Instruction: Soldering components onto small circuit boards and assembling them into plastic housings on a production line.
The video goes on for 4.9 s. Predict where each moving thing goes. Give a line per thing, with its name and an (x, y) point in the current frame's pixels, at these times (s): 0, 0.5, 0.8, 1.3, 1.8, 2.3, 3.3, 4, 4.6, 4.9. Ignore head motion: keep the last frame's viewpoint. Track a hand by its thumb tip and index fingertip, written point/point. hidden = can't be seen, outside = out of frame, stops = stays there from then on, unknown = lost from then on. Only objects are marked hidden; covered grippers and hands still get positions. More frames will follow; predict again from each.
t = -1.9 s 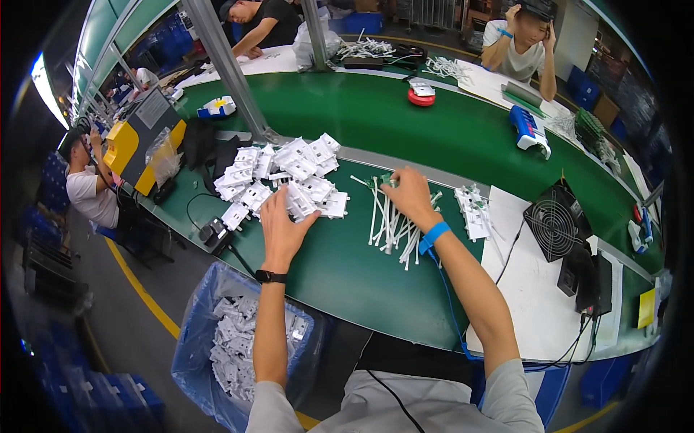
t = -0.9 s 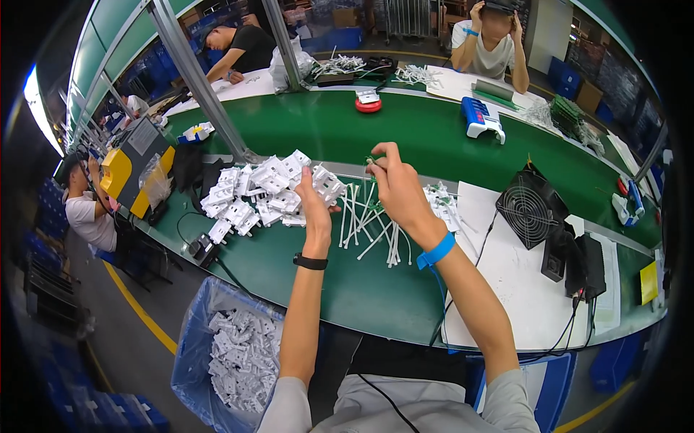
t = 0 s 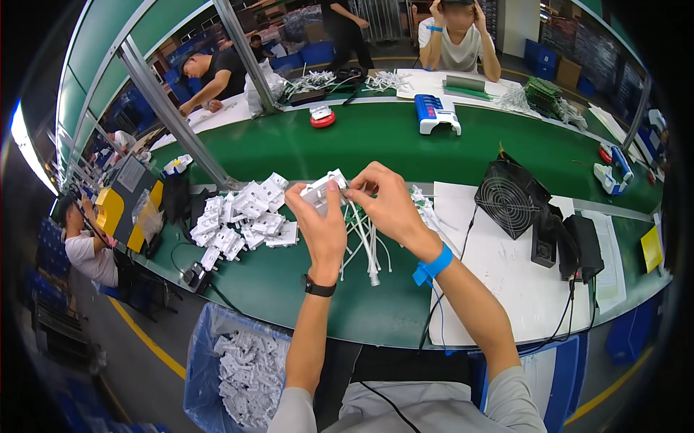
white plastic housing: (324, 189) (381, 211) (432, 209) (467, 211) (479, 248) (487, 240) (483, 244) stops
small green circuit board with white wire: (345, 193) (400, 206) (447, 202) (475, 200) (488, 242) (493, 239) (492, 245) stops
black soldering iron: (562, 231) (562, 231) (562, 231) (562, 231) (562, 231) (576, 254) (536, 270) (533, 265) (537, 268) (530, 277)
left hand: (328, 183)/(307, 186) (401, 212)/(390, 206) (441, 195)/(428, 192) (475, 200)/(465, 204) (488, 242)/(483, 221) (493, 245)/(489, 224) (472, 256)/(490, 243) (471, 257)/(489, 244) stops
right hand: (348, 192)/(354, 189) (402, 209)/(406, 206) (463, 209)/(457, 204) (488, 234)/(489, 233) (548, 245)/(555, 253) (572, 249)/(577, 245) (533, 259)/(536, 260) (533, 254)/(535, 258) (538, 257)/(539, 261) (532, 264)/(534, 268)

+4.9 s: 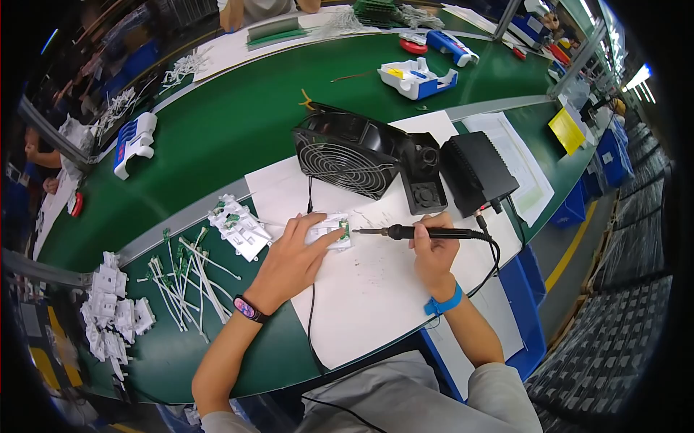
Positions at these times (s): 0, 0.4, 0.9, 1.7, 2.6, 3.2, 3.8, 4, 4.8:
white plastic housing: (331, 232) (333, 231) (333, 230) (343, 228) (344, 227) (343, 230) (345, 227) (344, 226) (339, 232)
small green circuit board with white wire: (344, 228) (346, 229) (346, 227) (352, 212) (352, 213) (351, 214) (352, 213) (351, 211) (346, 218)
black soldering iron: (419, 232) (414, 235) (420, 234) (412, 238) (421, 237) (418, 238) (441, 234) (478, 230) (448, 164)
left hand: (321, 251)/(341, 230) (321, 252)/(342, 231) (320, 251)/(339, 230) (347, 256)/(346, 231) (349, 255)/(346, 232) (349, 254)/(345, 232) (348, 254)/(345, 232) (348, 254)/(345, 231) (353, 252)/(351, 230)
right hand: (414, 224)/(419, 227) (405, 230)/(411, 232) (412, 227)/(419, 230) (395, 236)/(405, 230) (417, 228)/(423, 234) (410, 231)/(419, 237) (450, 225)/(450, 233) (483, 218)/(479, 225) (439, 154)/(442, 151)

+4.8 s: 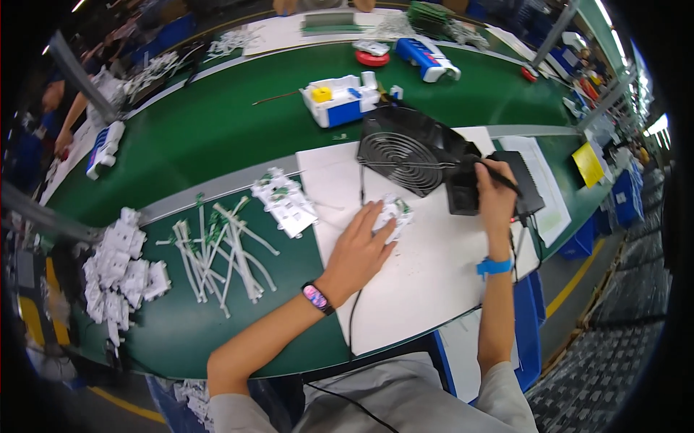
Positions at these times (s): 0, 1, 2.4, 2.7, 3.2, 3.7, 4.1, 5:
white plastic housing: (393, 218) (298, 176) (297, 222) stops
small green circuit board with white wire: (401, 206) hidden (307, 205) stops
white plastic housing: hidden hidden hidden hidden (112, 252) (134, 269) (188, 264) (283, 286)
small green circuit board with white wire: hidden hidden hidden hidden hidden (191, 205) (183, 242) (288, 260)
left hand: (391, 243)/(394, 221) (320, 160)/(314, 155) (68, 324)/(65, 328) (76, 293)/(62, 288) (135, 256)/(113, 235) (102, 262)/(139, 244) (147, 240)/(202, 240) (301, 267)/(283, 259)
right hand: (480, 164)/(483, 162) (458, 226)/(462, 209) (463, 211)/(467, 192) (441, 226)/(435, 213) (208, 266)/(200, 242) (189, 205)/(192, 204) (189, 242)/(193, 238) (296, 266)/(295, 259)

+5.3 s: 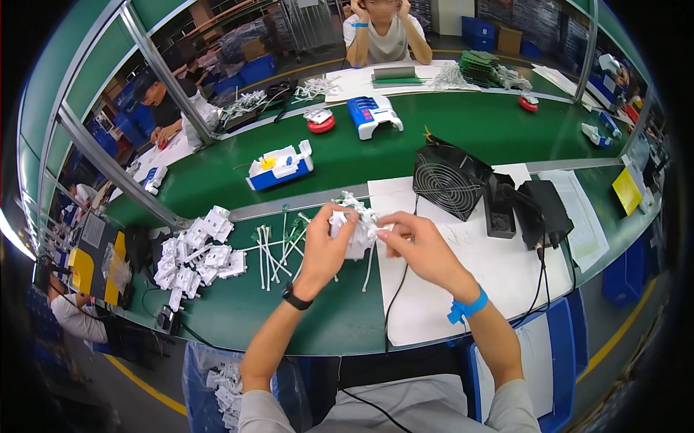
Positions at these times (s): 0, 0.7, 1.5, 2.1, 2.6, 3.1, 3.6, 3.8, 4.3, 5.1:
black soldering iron: (522, 200) (525, 202) (529, 203) (503, 244) (498, 241) (497, 240) (504, 239) (501, 246) (497, 245) (506, 240)
white plastic housing: (352, 232) (431, 248) (444, 235) (438, 242) stops
small green circuit board with white wire: (372, 226) (440, 237) (450, 231) (446, 243) stops
left hand: (358, 216)/(355, 216) (441, 243)/(440, 223) (447, 238)/(446, 218) (434, 255)/(441, 236) stops
right hand: (384, 232)/(380, 225) (506, 204)/(507, 210) (520, 193)/(522, 201) (497, 236)/(503, 246) (493, 236)/(499, 245) (495, 234)/(499, 245) (505, 230)/(508, 244) (499, 240)/(503, 250) (492, 240)/(499, 254) (503, 236)/(503, 244)

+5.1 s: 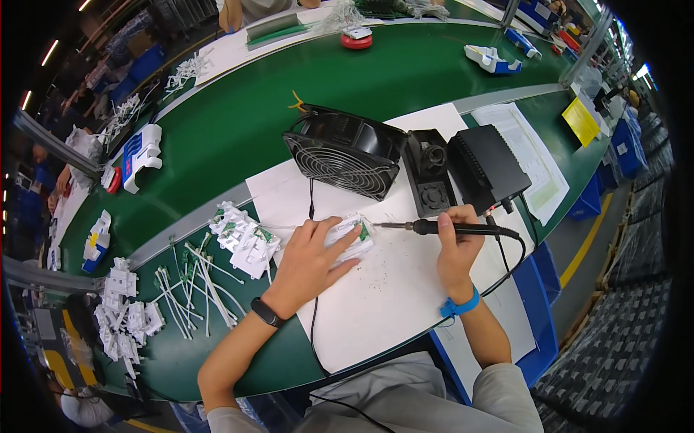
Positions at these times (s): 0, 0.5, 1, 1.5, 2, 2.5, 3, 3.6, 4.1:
black soldering iron: (442, 227) (424, 222) (417, 230) (408, 238) (421, 235) (424, 237) (465, 234) (429, 237) (430, 238)
small green circuit board with white wire: (362, 231) (362, 218) stops
right hand: (438, 215)/(440, 224) (423, 225)/(425, 215) (412, 230)/(418, 222) (406, 233)/(410, 230) (417, 231)/(423, 228) (422, 233)/(428, 230) (472, 223)/(471, 225) (428, 232)/(433, 227) (429, 231)/(435, 229)

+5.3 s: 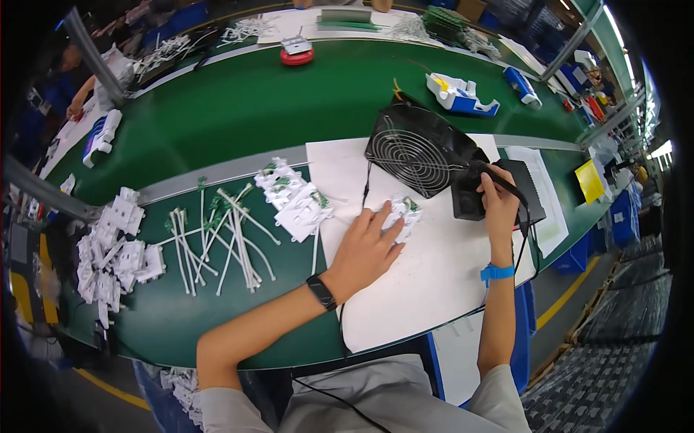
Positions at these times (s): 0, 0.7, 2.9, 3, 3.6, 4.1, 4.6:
white plastic housing: (402, 218) (296, 215) (304, 212) stops
small green circuit board with white wire: (411, 205) (307, 203) hidden hidden hidden hidden hidden
white plastic housing: hidden hidden (125, 241) (127, 240) (202, 254) (281, 211) (390, 205)
small green circuit board with white wire: hidden hidden (147, 226) (151, 223) (212, 232) (296, 188) (396, 190)
left hand: (397, 245)/(399, 221) (296, 257)/(297, 229) (115, 248)/(115, 232) (116, 248)/(115, 232) (175, 251)/(170, 216) (282, 191)/(279, 172) (397, 203)/(387, 175)
right hand: (482, 175)/(488, 166) (465, 222)/(465, 205) (154, 229)/(153, 215) (158, 227)/(158, 215) (218, 239)/(212, 227) (318, 192)/(312, 177) (409, 245)/(409, 240)

